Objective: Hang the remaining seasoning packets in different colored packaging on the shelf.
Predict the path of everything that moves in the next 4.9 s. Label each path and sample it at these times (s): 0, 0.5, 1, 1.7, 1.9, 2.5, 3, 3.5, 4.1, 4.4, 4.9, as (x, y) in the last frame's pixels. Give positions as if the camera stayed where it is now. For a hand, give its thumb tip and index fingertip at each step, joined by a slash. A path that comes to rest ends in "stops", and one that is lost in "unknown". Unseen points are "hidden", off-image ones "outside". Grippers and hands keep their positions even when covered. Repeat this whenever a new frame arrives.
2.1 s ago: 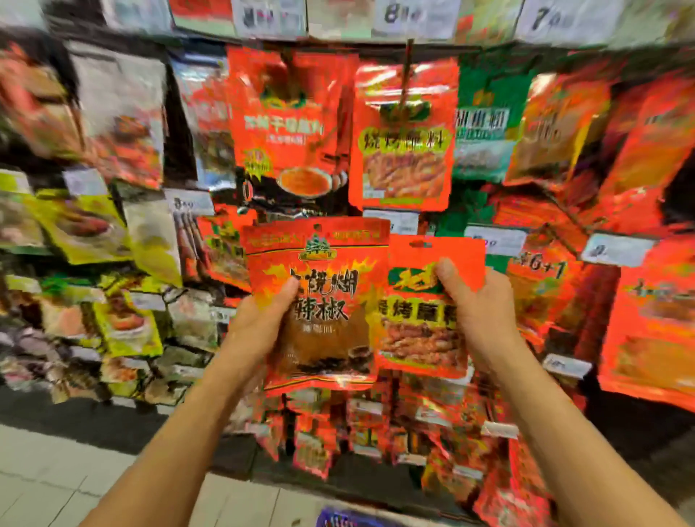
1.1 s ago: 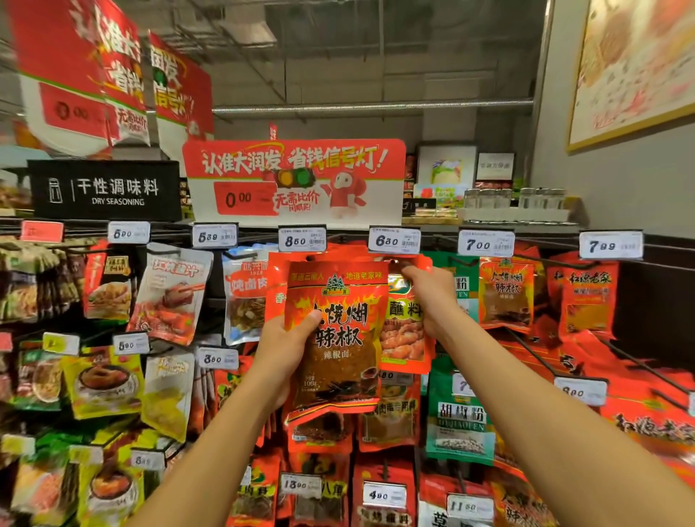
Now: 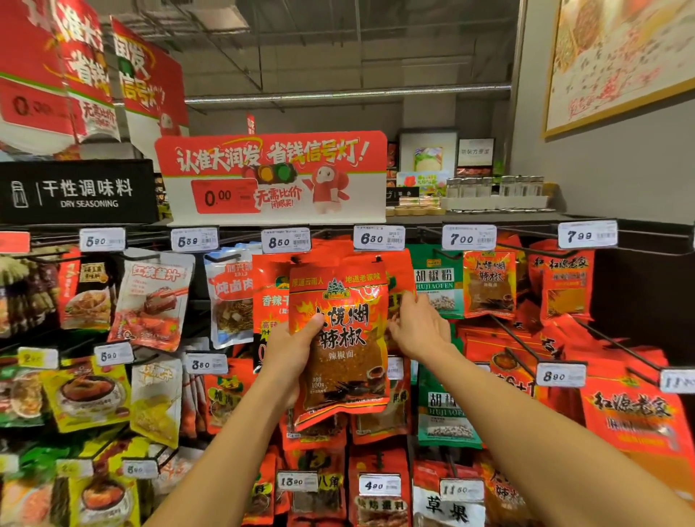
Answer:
red chili powder packet: (340, 339) (408, 343) (566, 339) (568, 316) (562, 315) (548, 314) (503, 290) stops
left hand: (321, 313)/(324, 317) (391, 317)/(396, 321) (540, 275)/(549, 294) (530, 253)/(536, 278) (534, 248)/(538, 278) (519, 290)/(525, 306) (484, 272)/(480, 284) (490, 288)/(499, 293) (447, 523)/outside outside outside
right hand: (386, 320)/(405, 305) (454, 286)/(434, 303) (594, 285)/(590, 291) (593, 256)/(605, 276) (589, 249)/(582, 274) (571, 285)/(580, 303) (525, 269)/(530, 275) (564, 285)/(564, 293) outside outside outside

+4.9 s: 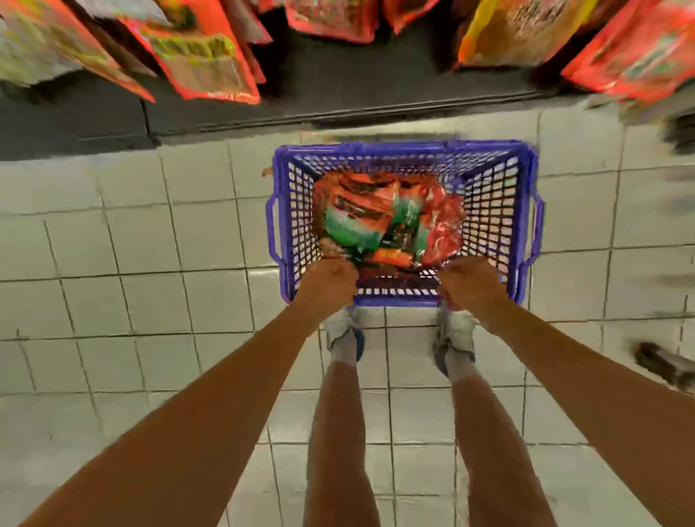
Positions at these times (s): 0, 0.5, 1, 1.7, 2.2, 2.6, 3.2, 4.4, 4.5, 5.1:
red chili powder packet: hidden hidden hidden hidden (400, 267) (652, 255) hidden hidden hidden hidden
red chili powder packet: hidden hidden (348, 257) (347, 262) (351, 289) (492, 284) hidden hidden hidden hidden
left hand: (351, 272)/(358, 281) (328, 266)/(336, 269) (334, 237)/(343, 252) (327, 245)/(335, 253) (373, 270)/(379, 259) outside/(537, 175) unknown
right hand: (444, 277)/(440, 285) (367, 233)/(380, 201) (375, 276)/(374, 274) (365, 238)/(366, 225) (425, 281)/(425, 256) outside unknown

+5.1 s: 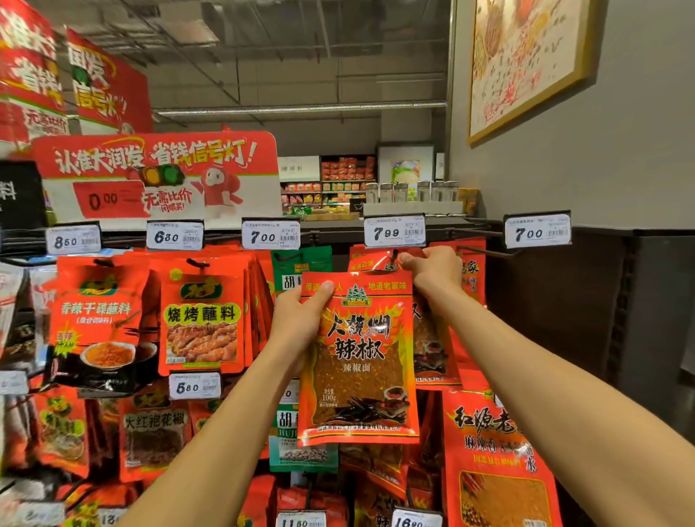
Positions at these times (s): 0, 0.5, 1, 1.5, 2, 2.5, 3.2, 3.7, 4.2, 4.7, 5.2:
red chili powder packet: (426, 321) (385, 269) hidden hidden hidden hidden hidden hidden hidden hidden hidden
red chili powder packet: (358, 356) (356, 352) (391, 329) (395, 324) (399, 318) (391, 301) (371, 314) hidden hidden hidden hidden
left hand: (330, 283)/(334, 292) (332, 284)/(336, 293) (364, 261)/(371, 271) (371, 254)/(375, 270) (365, 268)/(370, 286) (343, 291)/(351, 296) (239, 519)/outside outside outside outside outside
right hand: (400, 251)/(412, 261) (398, 250)/(410, 257) (435, 244)/(411, 259) (410, 253)/(416, 277) (413, 272)/(417, 291) (425, 274)/(429, 281) outside outside outside outside outside

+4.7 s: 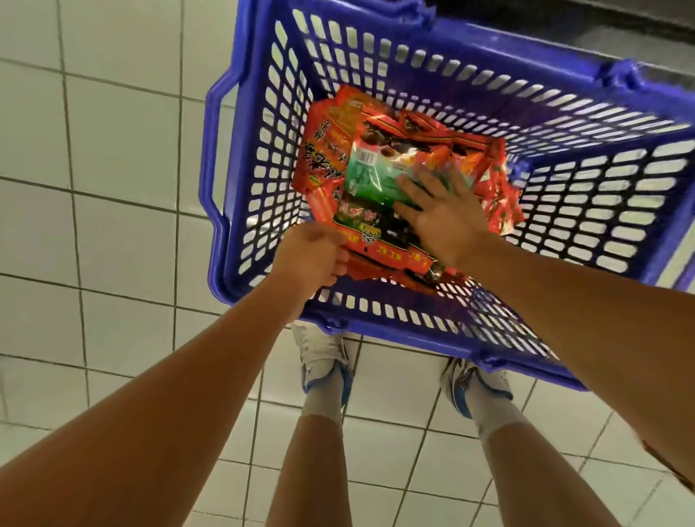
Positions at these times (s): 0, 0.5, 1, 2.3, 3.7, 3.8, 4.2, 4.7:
red chili powder packet: hidden (382, 201) (306, 187) hidden hidden hidden hidden hidden
green and red seasoning packet with barcode: (389, 171) (409, 170) (431, 170) hidden hidden hidden hidden hidden
left hand: (336, 243)/(348, 244) (358, 228)/(352, 197) (294, 190)/(284, 170) unknown
right hand: (422, 231)/(397, 202) (423, 193)/(415, 195) (433, 251)/(404, 209) unknown

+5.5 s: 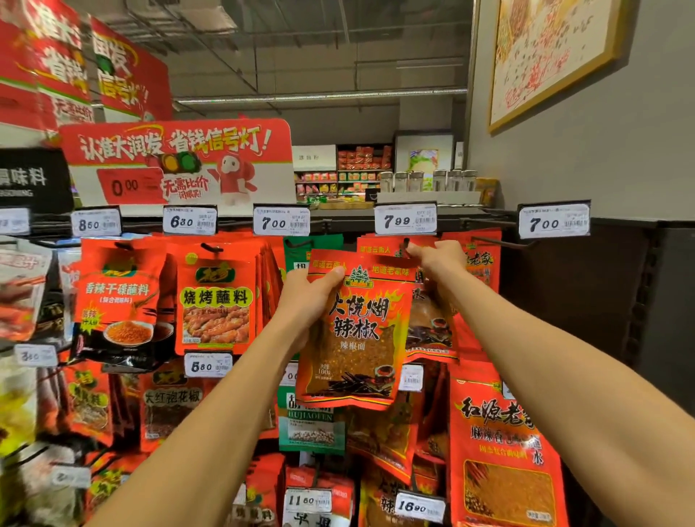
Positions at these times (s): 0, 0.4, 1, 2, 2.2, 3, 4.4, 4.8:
red chili powder packet: (424, 299) (406, 289) hidden hidden hidden hidden hidden hidden
red chili powder packet: (355, 329) (339, 341) (399, 314) (399, 292) stops
left hand: (341, 270)/(341, 279) (326, 279)/(327, 292) (386, 252)/(389, 262) (377, 267)/(367, 280) (375, 267)/(368, 282) (228, 509)/(237, 519) outside outside
right hand: (404, 241)/(425, 246) (411, 244)/(429, 253) (426, 247)/(430, 259) (417, 268)/(424, 282) (425, 277)/(432, 295) outside outside outside

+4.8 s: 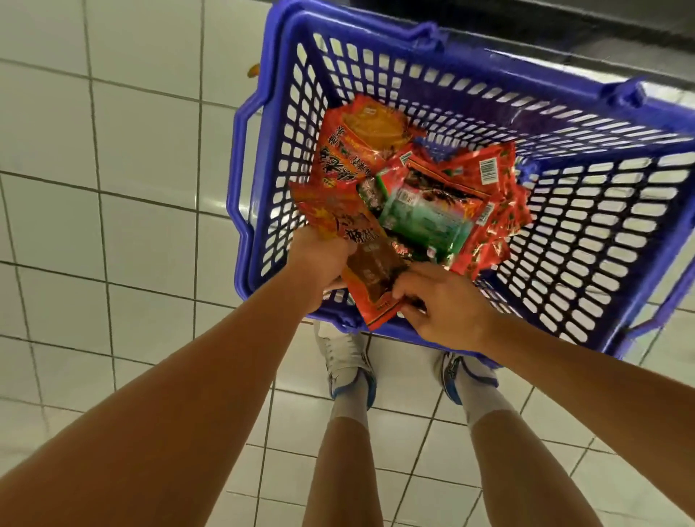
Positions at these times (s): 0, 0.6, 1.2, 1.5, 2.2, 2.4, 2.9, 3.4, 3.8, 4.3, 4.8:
red chili powder packet: (356, 250) (351, 251) (401, 243) hidden hidden hidden hidden hidden hidden hidden hidden
green and red seasoning packet with barcode: (429, 217) (422, 198) hidden hidden hidden hidden hidden hidden hidden hidden hidden
dark green seasoning packet with red edge: (378, 196) (393, 225) hidden hidden hidden hidden hidden hidden hidden hidden hidden
left hand: (355, 242)/(352, 237) (335, 246)/(342, 239) (364, 247)/(371, 219) unknown
right hand: (410, 305)/(400, 295) (450, 261)/(418, 212) (606, 167)/(609, 129) unknown

